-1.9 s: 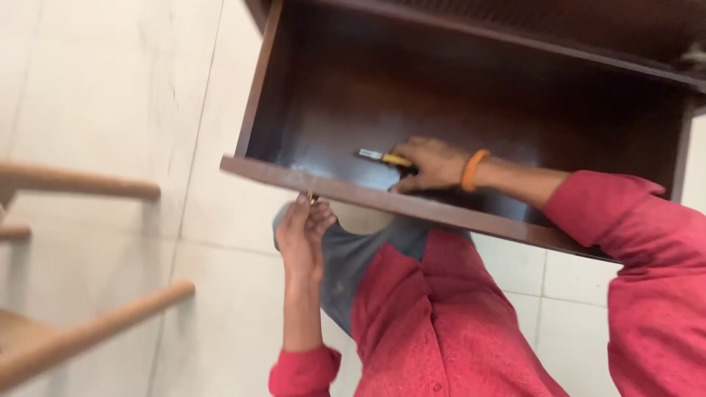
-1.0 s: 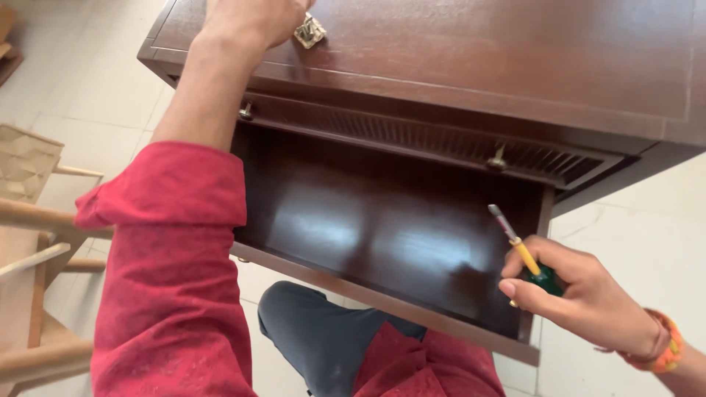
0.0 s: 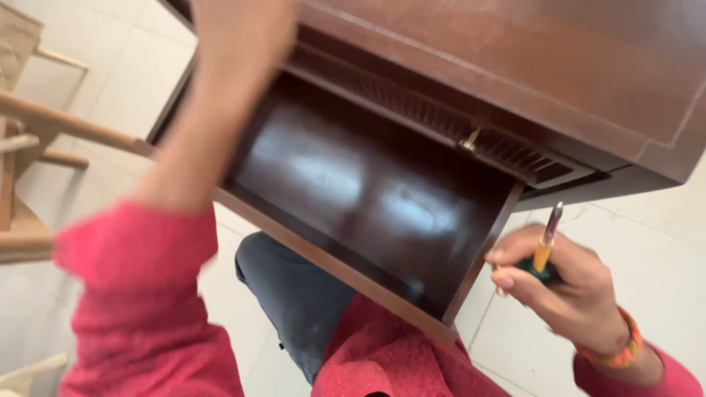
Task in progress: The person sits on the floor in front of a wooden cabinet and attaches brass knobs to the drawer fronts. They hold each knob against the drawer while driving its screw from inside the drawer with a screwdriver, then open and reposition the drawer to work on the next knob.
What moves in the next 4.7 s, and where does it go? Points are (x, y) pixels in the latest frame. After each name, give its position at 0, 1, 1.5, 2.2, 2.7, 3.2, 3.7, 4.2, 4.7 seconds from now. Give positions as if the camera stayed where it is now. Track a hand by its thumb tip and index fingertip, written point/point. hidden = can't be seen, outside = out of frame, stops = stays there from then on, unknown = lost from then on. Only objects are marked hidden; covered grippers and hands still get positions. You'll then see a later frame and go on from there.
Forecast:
screwdriver with green and yellow handle: (542, 256) (346, 241) (371, 201) (332, 225) (331, 224) (324, 224) (324, 221) (320, 222) (317, 221)
round brass knob: hidden (329, 268) (331, 288) hidden hidden (337, 289) (324, 288) stops
small metal screw: (500, 290) hidden hidden (353, 265) (357, 265) (361, 258) (364, 251) stops
left hand: (315, 8)/(323, 31) (320, 246)/(331, 244) (320, 277)/(344, 276) (328, 289)/(338, 285) (331, 283)/(338, 276) (344, 279)/(341, 272) (328, 273)/(320, 268) (328, 274)/(327, 268) (337, 271)/(344, 269)
right hand: (496, 275)/(498, 260) (331, 249)/(332, 234) (368, 220)/(366, 215) (342, 235)/(341, 237) (342, 240)/(343, 238) (330, 240)/(325, 237) (332, 241)/(329, 238) (328, 241)/(326, 239) (324, 240)/(324, 238)

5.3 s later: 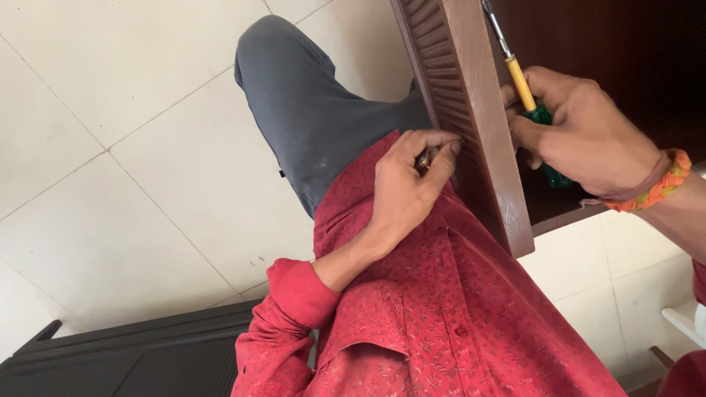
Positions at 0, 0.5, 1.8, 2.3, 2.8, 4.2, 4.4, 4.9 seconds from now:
screwdriver with green and yellow handle: (522, 87) (523, 85) (614, 109) (591, 137) (590, 145) (570, 109) (565, 116) (555, 98)
round brass knob: (424, 160) (427, 150) hidden hidden hidden (425, 150) (423, 145) (437, 144)
small metal screw: (463, 139) (465, 137) (452, 157) (456, 153) (456, 160) (464, 148) (461, 150) hidden
left hand: (447, 149)/(453, 139) (454, 146)/(460, 142) (433, 177)/(417, 173) (443, 173)/(417, 179) (433, 182)/(413, 185) (427, 149)/(442, 127) (415, 143)/(432, 137) (422, 143)/(436, 135)
right hand: (501, 124)/(493, 114) (500, 122)/(494, 111) (628, 149)/(641, 110) (616, 164)/(606, 139) (614, 168)/(601, 143) (588, 124)/(587, 84) (593, 128)/(597, 92) (586, 108)/(582, 71)

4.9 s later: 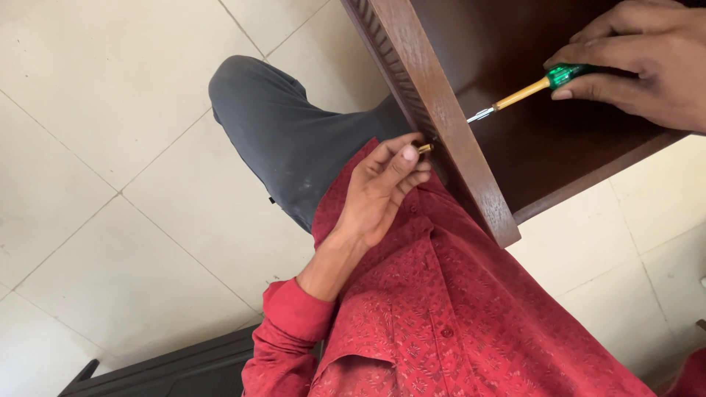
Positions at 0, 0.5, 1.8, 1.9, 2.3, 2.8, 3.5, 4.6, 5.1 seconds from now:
screwdriver with green and yellow handle: (529, 89) (524, 91) (524, 68) (521, 69) (523, 67) (527, 68) (525, 72) stops
round brass knob: (421, 149) (419, 143) (420, 141) (418, 142) (416, 135) (417, 136) stops
left hand: (406, 151)/(420, 140) (404, 149)/(412, 133) (422, 159)/(413, 127) (418, 158)/(406, 122) (410, 148)/(405, 118) (413, 149)/(408, 121) (416, 153)/(408, 125) stops
right hand: (561, 96)/(552, 60) (558, 98)/(546, 60) (542, 77)/(548, 44) (540, 77)/(545, 43) (541, 76)/(543, 40) (543, 82)/(552, 37) (547, 80)/(553, 35) (552, 75)/(550, 34) (559, 83)/(550, 42)

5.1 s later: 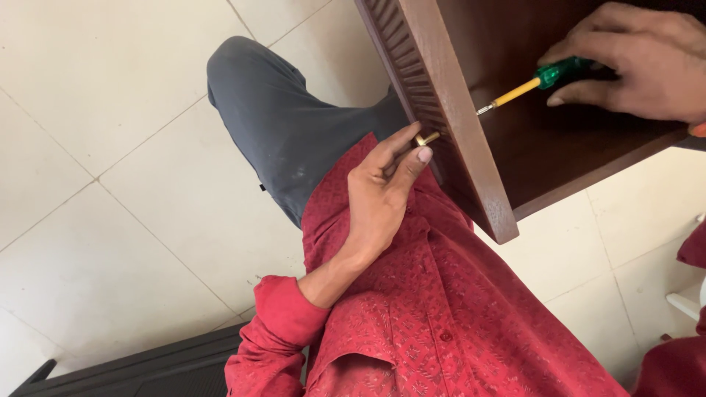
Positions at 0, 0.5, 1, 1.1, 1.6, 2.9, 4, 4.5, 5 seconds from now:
screwdriver with green and yellow handle: (526, 87) (523, 91) (525, 92) (525, 89) (530, 91) (538, 95) (530, 98) stops
left hand: (424, 154)/(417, 126) (425, 156)/(417, 129) (426, 158)/(419, 129) (425, 157)/(418, 130) (427, 157)/(420, 129) (432, 161)/(428, 143) (428, 156)/(431, 148) (425, 153)/(428, 144) (430, 163)/(435, 153)
right hand: (557, 99)/(551, 60) (556, 92)/(545, 59) (560, 89)/(548, 60) (560, 95)/(546, 61) (566, 96)/(562, 59) (556, 106)/(567, 70) (550, 109)/(564, 70) (551, 109)/(562, 74) (555, 112)/(566, 79)

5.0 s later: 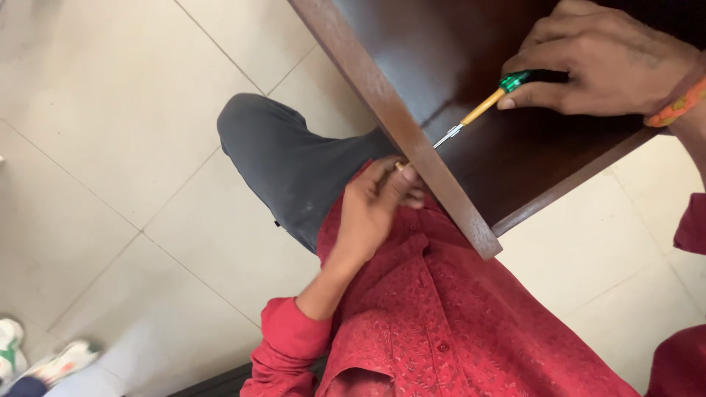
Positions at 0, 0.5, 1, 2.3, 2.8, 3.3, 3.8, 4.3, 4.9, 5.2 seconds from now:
screwdriver with green and yellow handle: (489, 103) (486, 121) (489, 126) (494, 127) (501, 141) (507, 138) (516, 142) (515, 140) (518, 161) (517, 166)
left hand: (407, 176)/(412, 166) (406, 182)/(405, 178) (397, 181)/(396, 173) (402, 181)/(410, 178) (436, 189)/(444, 195) (433, 186)/(446, 208) (443, 188)/(451, 203) (443, 193)/(452, 206) (448, 202)/(452, 206) (452, 203)/(454, 209)
right hand: (510, 107)/(515, 74) (512, 123)/(511, 96) (508, 126)/(522, 111) (508, 141)/(511, 112) (517, 143)/(529, 121) (524, 148)/(521, 116) (523, 153)/(534, 128) (522, 152)/(527, 119) (528, 169)/(558, 150) (525, 172)/(573, 165)

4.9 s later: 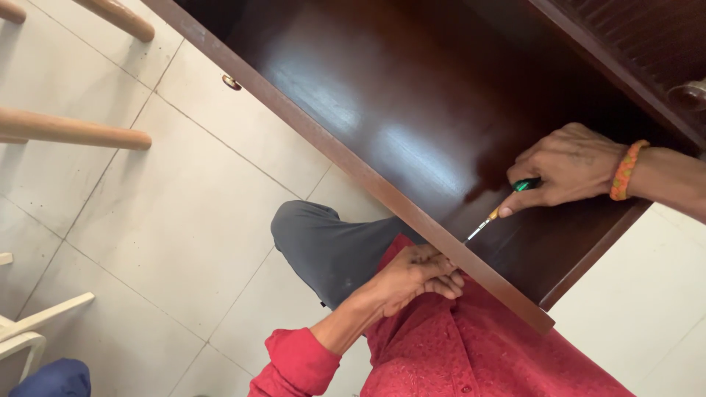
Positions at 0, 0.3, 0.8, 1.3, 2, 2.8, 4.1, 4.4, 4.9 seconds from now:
screwdriver with green and yellow handle: (499, 211) (502, 215) (503, 218) (497, 215) (520, 207) (660, 160) (624, 252) (615, 246) (628, 233)
round brass knob: hidden hidden (442, 255) (440, 253) (457, 258) (478, 263) stops
round brass knob: (231, 82) (231, 82) (231, 82) (231, 82) (231, 82) (260, 71) hidden hidden hidden
left hand: (451, 261)/(459, 264) (455, 261)/(462, 267) (452, 261)/(458, 264) (451, 256)/(450, 258) (439, 245)/(450, 250) (249, 108)/(215, 90) (273, 94)/(273, 95) (273, 90)/(261, 94) (270, 81)/(275, 76)
right hand: (506, 216)/(533, 192) (507, 219)/(555, 202) (507, 220)/(560, 211) (505, 217)/(557, 212) (534, 217)/(528, 206) (662, 191)/(638, 176) (625, 256)/(633, 236) (615, 254)/(625, 232) (632, 241)/(630, 219)

